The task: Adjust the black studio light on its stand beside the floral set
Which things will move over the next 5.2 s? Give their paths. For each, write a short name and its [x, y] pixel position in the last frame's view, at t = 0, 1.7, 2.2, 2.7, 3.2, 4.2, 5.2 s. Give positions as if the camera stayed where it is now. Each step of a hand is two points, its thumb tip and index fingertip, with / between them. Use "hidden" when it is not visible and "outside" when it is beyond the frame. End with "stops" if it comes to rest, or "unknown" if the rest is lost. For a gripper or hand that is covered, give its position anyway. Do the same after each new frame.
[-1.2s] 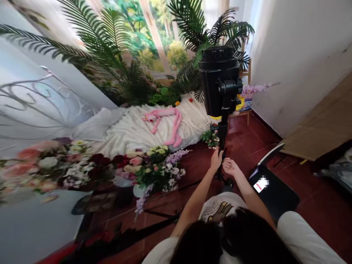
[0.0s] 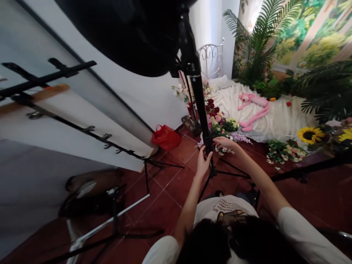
black studio light with bowl reflector on stand: [190, 62] [190, 56] [191, 59] [195, 57] [196, 42] [195, 50] [195, 54]
left hand: [211, 153]/[206, 146] [211, 152]/[207, 146] [211, 152]/[207, 146] [211, 152]/[207, 147] [210, 153]/[206, 147] [214, 133]/[211, 140] [213, 137]/[211, 140]

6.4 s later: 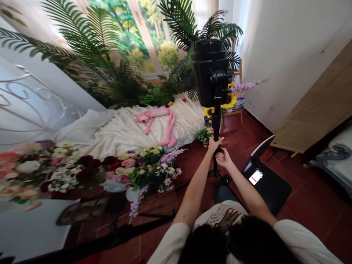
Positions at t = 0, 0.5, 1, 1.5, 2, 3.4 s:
black cylindrical LED studio light on stand: [213, 79] [214, 81] [214, 80] [211, 99] [210, 109] [212, 108]
right hand: [221, 147]/[224, 155] [218, 151]/[224, 153] [214, 131]/[220, 120] [210, 134]/[215, 126] [211, 140]/[215, 132] [219, 151]/[221, 157]

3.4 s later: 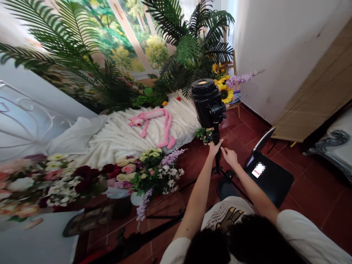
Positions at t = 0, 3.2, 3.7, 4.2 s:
black cylindrical LED studio light on stand: [210, 105] [184, 141] stops
black studio light with bowl reflector on stand: [132, 241] hidden hidden outside
right hand: [220, 148]/[223, 154] outside outside [131, 224]/[116, 236]

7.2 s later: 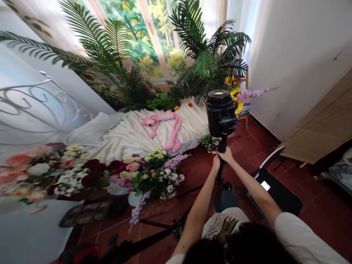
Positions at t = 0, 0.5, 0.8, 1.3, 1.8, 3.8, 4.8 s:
black cylindrical LED studio light on stand: [222, 115] [223, 77] [221, 82] [220, 82] [221, 83] [211, 169] [211, 169]
right hand: [215, 151]/[217, 152] [216, 132]/[219, 132] [228, 157]/[231, 155] [226, 163]/[231, 166] [227, 164]/[227, 160] [119, 241]/[108, 245] outside

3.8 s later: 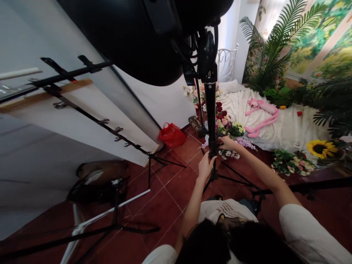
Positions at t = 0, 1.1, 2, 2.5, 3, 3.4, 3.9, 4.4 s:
black cylindrical LED studio light on stand: [319, 186] [319, 186] [319, 186] [319, 186] [319, 186] [319, 186] [319, 186] outside
black studio light with bowl reflector on stand: [209, 67] [209, 64] [206, 60] [206, 64] [209, 69] [237, 150] stops
right hand: [218, 149]/[216, 145] [203, 134]/[207, 132] [219, 145]/[214, 144] [214, 141]/[214, 147] unknown

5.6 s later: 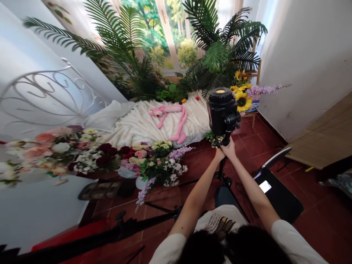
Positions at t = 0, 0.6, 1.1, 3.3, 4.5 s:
black cylindrical LED studio light on stand: [223, 113] [223, 112] [224, 113] [196, 147] [196, 147]
left hand: [230, 147]/[228, 145] [228, 150]/[227, 149] [228, 149]/[226, 150] [87, 224]/[92, 229] [123, 231]/[102, 230]
right hand: [220, 141]/[223, 135] [227, 152]/[230, 146] [230, 156]/[232, 161] [88, 223]/[96, 218] outside/[75, 250]

